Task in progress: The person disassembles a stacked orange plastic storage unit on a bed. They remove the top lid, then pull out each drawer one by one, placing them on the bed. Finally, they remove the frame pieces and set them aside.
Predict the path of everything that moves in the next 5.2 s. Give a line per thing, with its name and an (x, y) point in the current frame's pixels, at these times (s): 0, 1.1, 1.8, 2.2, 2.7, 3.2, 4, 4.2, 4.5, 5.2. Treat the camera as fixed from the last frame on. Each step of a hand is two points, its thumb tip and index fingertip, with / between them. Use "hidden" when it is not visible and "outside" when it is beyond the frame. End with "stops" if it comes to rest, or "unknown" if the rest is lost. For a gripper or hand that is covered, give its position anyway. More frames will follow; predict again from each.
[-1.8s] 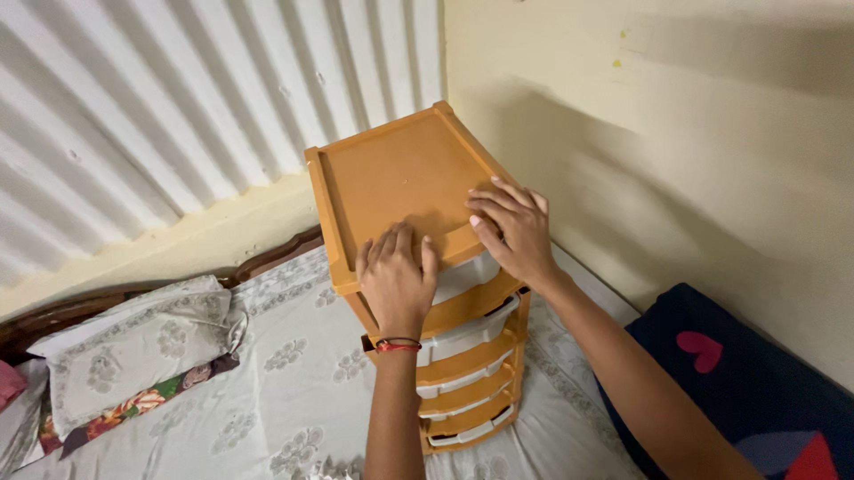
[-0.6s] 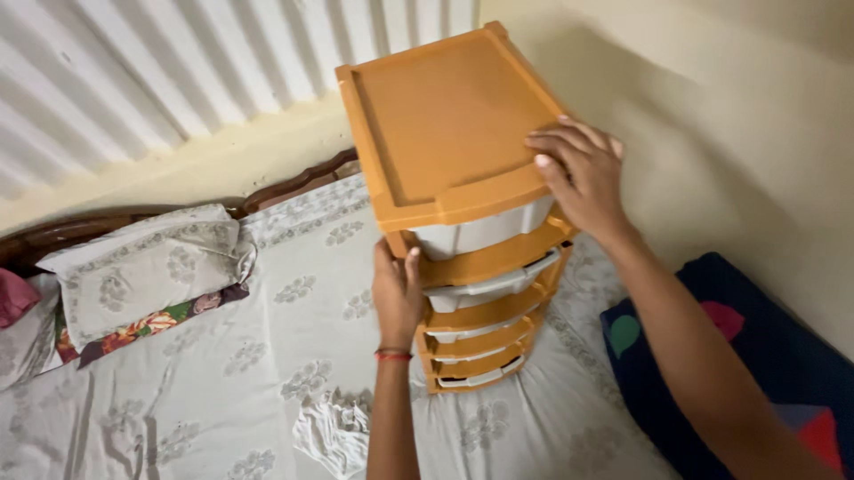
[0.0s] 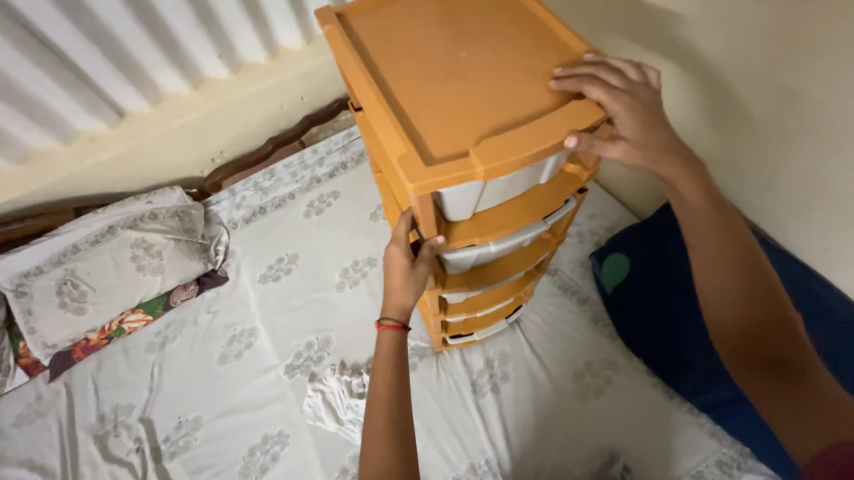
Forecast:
orange plastic lid: (460, 73) (493, 65) (501, 69) (493, 82) (499, 73) (501, 67) (503, 63) (506, 64) (502, 64) (510, 72)
left hand: (438, 238)/(422, 207) (450, 222)/(429, 222) (430, 212)/(428, 199) (437, 207)/(426, 189) (439, 204)/(426, 186) (438, 201)/(428, 186) (438, 191)/(422, 166) (436, 191)/(428, 169) (435, 190)/(424, 174) (453, 244)/(423, 215)
right hand: (561, 143)/(556, 85) (454, 203)/(462, 167) (437, 218)/(436, 175) (444, 210)/(438, 175) (441, 201)/(454, 168) (440, 190)/(457, 163) (439, 187)/(453, 150) (453, 196)/(451, 155) (451, 188)/(458, 149) (460, 188)/(462, 150)

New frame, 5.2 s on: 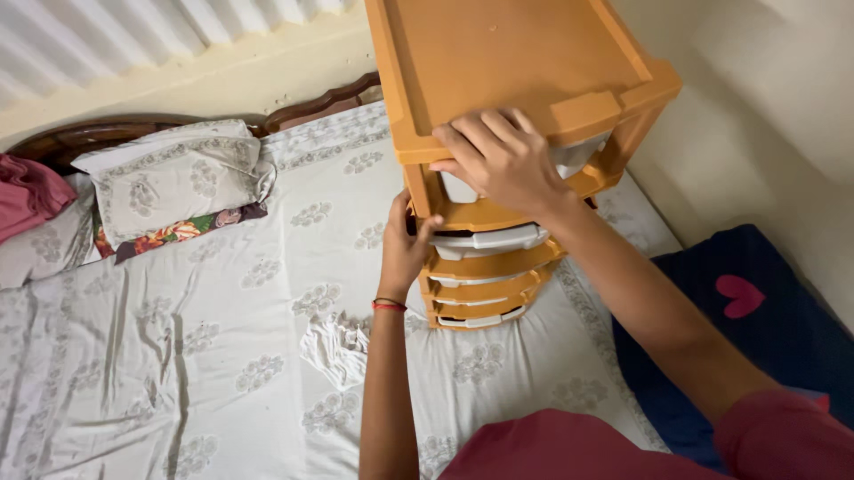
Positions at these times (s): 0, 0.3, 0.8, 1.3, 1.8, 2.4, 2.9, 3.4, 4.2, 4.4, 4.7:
orange plastic lid: (510, 53) (510, 44) (511, 46) (531, 41) (539, 44) (560, 35) outside outside (253, 120) (226, 161) (199, 242)
orange plastic post: hidden hidden hidden hidden hidden hidden hidden hidden (377, 34) (350, 73) (313, 143)
left hand: (438, 223)/(415, 188) (442, 221)/(418, 193) (502, 179)/(430, 153) (632, 140)/(635, 84) (668, 121)/(682, 90) (706, 115)/(692, 83) outside outside (170, 250)/(180, 218) (140, 314)/(152, 278) (98, 427)/(122, 378)
right hand: (437, 168)/(444, 129) (497, 184)/(490, 117) (640, 138)/(635, 118) (657, 129)/(632, 105) (613, 125)/(625, 116) (642, 125)/(639, 108) (670, 155)/(637, 175) (690, 150)/(643, 164) (701, 153)/(671, 140) (716, 136)/(681, 115) (586, 229)/(595, 189)

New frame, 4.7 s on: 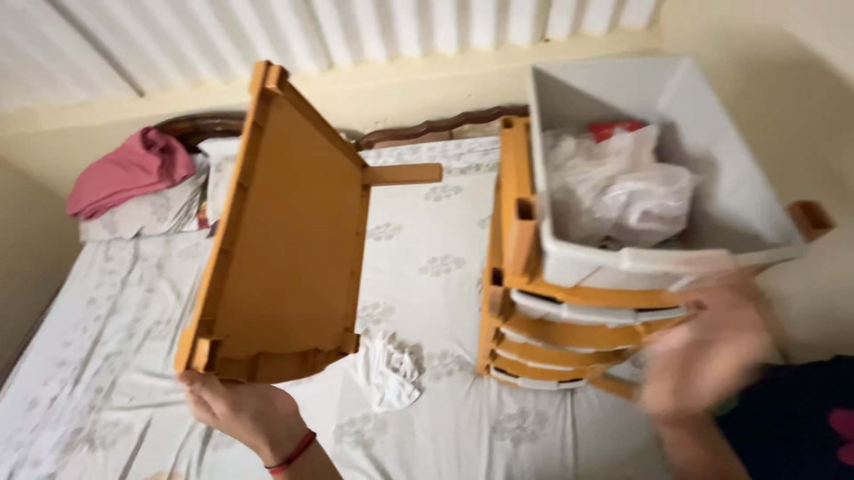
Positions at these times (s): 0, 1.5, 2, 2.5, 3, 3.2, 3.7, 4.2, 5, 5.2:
orange plastic lid: (287, 240) (323, 413) (343, 384) (341, 355) (347, 295) (348, 305) stops
grey drawer with white plastic bag: (647, 173) (647, 173) (647, 173) (647, 173) (647, 173) (647, 173) (647, 173) (647, 173) (597, 157) (598, 124)
orange plastic post: (403, 173) (423, 317) (458, 393) (504, 419) (473, 400) (452, 385) (413, 363) (386, 347) (344, 323) (344, 323)
left hand: (176, 384)/(201, 343) (379, 339)/(363, 346) (288, 337)/(287, 351) (335, 372)/(326, 371) (379, 344)/(369, 316) (407, 363)/(395, 346) (411, 376)/(403, 368) (374, 313)/(363, 304) (486, 272)/(480, 242) (490, 269)/(484, 247)
right hand: (658, 326)/(676, 287) (390, 347)/(400, 322) (405, 359)/(418, 344) (470, 374)/(469, 385) (473, 369)/(474, 361) (469, 369)/(471, 366) (435, 361)/(438, 340) (521, 358)/(512, 344) (606, 249)/(646, 224) (602, 221)/(657, 188)

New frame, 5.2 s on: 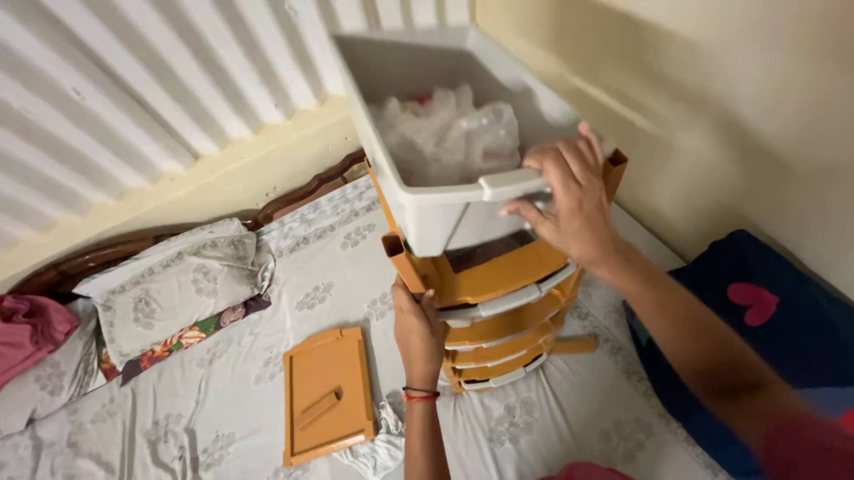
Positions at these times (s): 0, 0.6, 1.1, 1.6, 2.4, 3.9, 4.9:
grey drawer with white plastic bag: (460, 133) (246, 208) outside outside outside outside outside
orange plastic post: (403, 264) (403, 264) (403, 264) (403, 264) (403, 264) (262, 158) (633, 151)
left hand: (426, 293)/(412, 275) (318, 388)/(326, 341) outside outside outside (309, 174)/(264, 164) (645, 194)/(604, 166)
right hand: (499, 212)/(528, 169) (393, 259)/(396, 242) (311, 477)/outside (363, 434)/(375, 407) (405, 278)/(404, 244) (419, 316)/(407, 248) (595, 304)/(606, 254)

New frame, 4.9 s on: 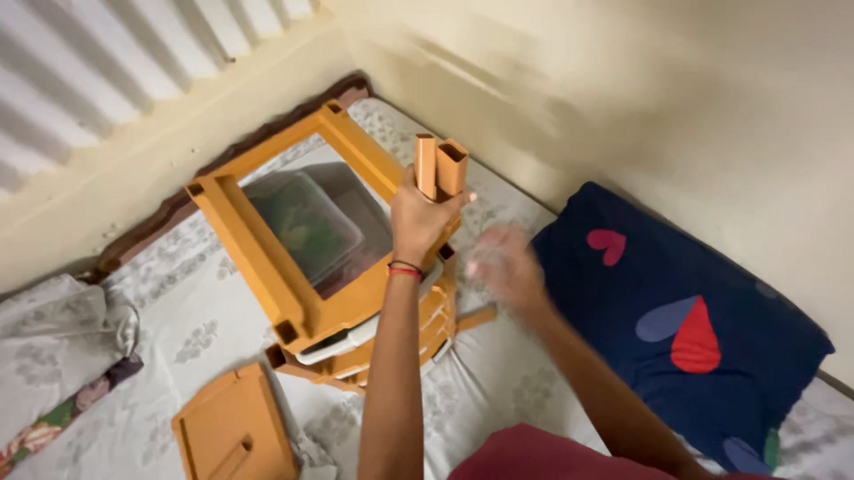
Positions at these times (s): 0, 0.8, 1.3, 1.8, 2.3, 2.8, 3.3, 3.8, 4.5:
orange rectangular frame: (314, 220) (314, 220) (314, 220) (314, 220) (314, 220) (314, 220) (328, 211) (276, 219) (137, 444)
orange plastic post: (426, 167) (427, 163) (525, 136) (523, 256) (515, 275) (488, 342) stops
orange plastic post: (451, 173) (452, 170) (542, 157) (541, 257) (527, 270) (517, 319) stops
left hand: (475, 188)/(436, 164) (476, 168)/(443, 150) (553, 178)/(527, 147) (550, 249)/(542, 256) (545, 287)/(543, 280) (353, 323)/(309, 303) (304, 346)/(245, 339) (254, 390)/(225, 380) outside
right hand: (458, 297)/(459, 247) (437, 226)/(444, 193) (437, 228)/(436, 205) (558, 264)/(532, 262) (515, 291)/(505, 290) (500, 239)/(483, 237) (447, 216)/(438, 212) (434, 251)/(421, 226) (328, 345)/(315, 298)

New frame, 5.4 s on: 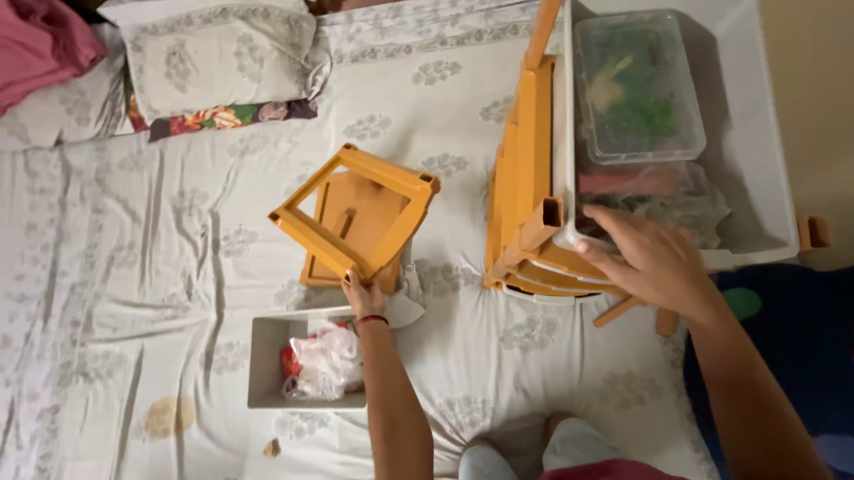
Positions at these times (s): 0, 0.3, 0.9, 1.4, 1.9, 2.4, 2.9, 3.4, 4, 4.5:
orange rectangular frame: (355, 213) (350, 220) (344, 254) (345, 321) (412, 348) (464, 337) (455, 342) (409, 353) (448, 280) (410, 223)
orange plastic post: hidden hidden (345, 105) (270, 172) (380, 243) (593, 343) (653, 337) (655, 279) (582, 287) (594, 288)
left hand: (345, 264)/(343, 259) (345, 277)/(343, 270) (347, 380)/(344, 347) (377, 384)/(369, 356) (376, 337)/(357, 309) (509, 388)/(464, 338) (519, 444)/(449, 380) (461, 379)/(418, 337) (421, 300)/(415, 270) (443, 261)/(428, 238)
right hand: (581, 248)/(592, 209) (580, 247)/(593, 210) (574, 280)/(558, 244) (445, 386)/(429, 345) (474, 428)/(464, 388) (508, 393)/(494, 353) (677, 334)/(633, 325) (601, 297)/(577, 291) (554, 336)/(545, 304) (586, 347)/(581, 322)

